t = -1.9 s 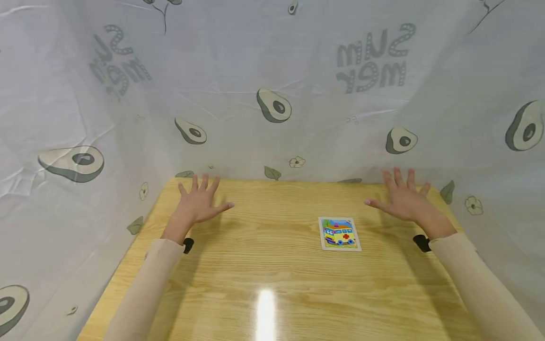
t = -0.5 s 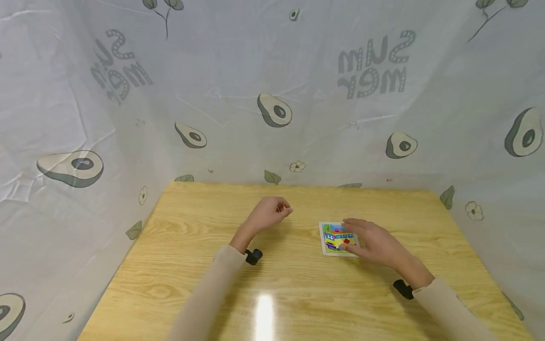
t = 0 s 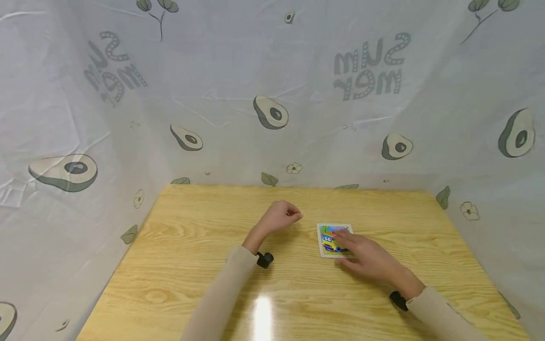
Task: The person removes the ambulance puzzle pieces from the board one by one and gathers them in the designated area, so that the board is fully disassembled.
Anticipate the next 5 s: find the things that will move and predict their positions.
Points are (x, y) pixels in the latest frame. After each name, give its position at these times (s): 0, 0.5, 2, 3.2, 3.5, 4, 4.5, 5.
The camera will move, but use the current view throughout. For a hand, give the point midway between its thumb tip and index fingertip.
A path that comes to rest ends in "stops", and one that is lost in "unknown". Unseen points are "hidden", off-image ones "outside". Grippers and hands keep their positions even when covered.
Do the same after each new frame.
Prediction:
green and blue corner puzzle piece: (325, 230) (325, 230) (325, 230) (326, 229) (325, 229) (327, 228) (326, 228) (315, 224)
left hand: (308, 217) (318, 223) (329, 231) (330, 231) (331, 230) (329, 229) (328, 229) (317, 222)

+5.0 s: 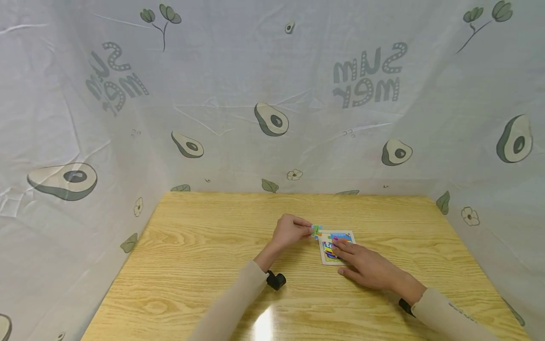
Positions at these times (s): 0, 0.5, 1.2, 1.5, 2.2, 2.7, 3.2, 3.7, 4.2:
green and blue corner puzzle piece: (316, 230) (289, 228) (254, 229) (247, 229) stops
left hand: (318, 228) (290, 226) (256, 228) (249, 227) (251, 229) (252, 229) (253, 229) (254, 220) (278, 208)

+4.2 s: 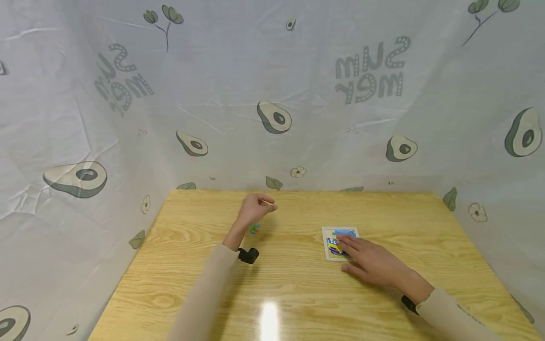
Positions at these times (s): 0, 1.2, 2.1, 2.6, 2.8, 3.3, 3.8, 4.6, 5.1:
blue and red edge puzzle piece: (341, 232) (341, 232) (341, 232) (341, 232) (343, 233) (343, 232) (334, 227) (305, 224) (282, 227)
left hand: (281, 205) (341, 231) (341, 237) (340, 237) (339, 237) (343, 232) (335, 224) (304, 221) (283, 224)

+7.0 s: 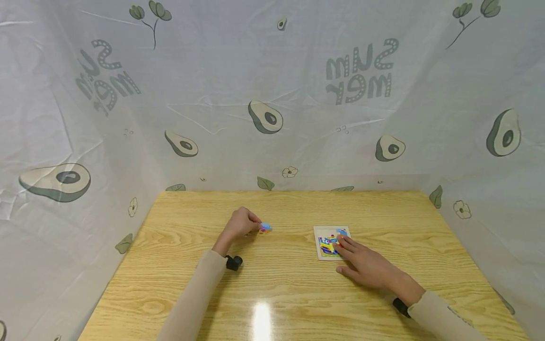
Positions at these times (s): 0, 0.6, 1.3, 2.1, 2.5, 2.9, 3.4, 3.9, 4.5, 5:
left hand: (266, 226) (264, 228) (263, 229) (290, 210) (315, 215) (332, 226) (344, 237) (345, 238) (345, 231) (343, 225)

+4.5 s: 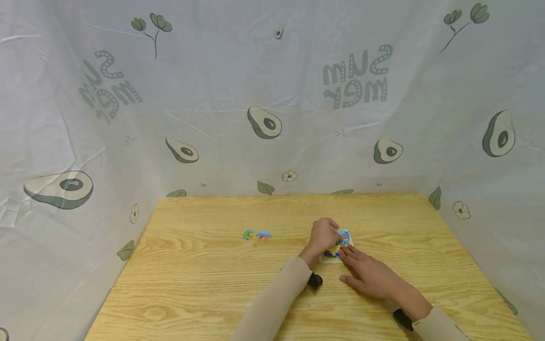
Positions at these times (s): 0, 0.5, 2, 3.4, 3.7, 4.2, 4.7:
blue and orange corner puzzle piece: (344, 234) (339, 228) (295, 230) (281, 236) stops
left hand: (346, 234) (343, 228) (298, 228) (283, 236) (287, 234) (287, 234) (316, 236)

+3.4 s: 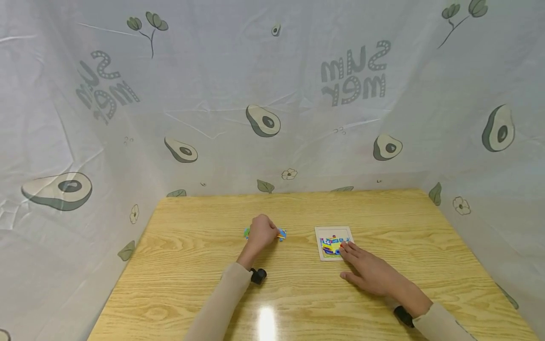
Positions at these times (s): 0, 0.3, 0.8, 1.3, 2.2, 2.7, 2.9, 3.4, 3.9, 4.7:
yellow puzzle piece with blue windows: (325, 242) (325, 242) (325, 242) (325, 242) (325, 242) (325, 242) (325, 242) (326, 242) (324, 240) (286, 235)
left hand: (284, 234) (287, 232) (287, 232) (316, 234) (334, 245) (333, 245) (333, 245) (334, 244) (327, 237) (289, 230)

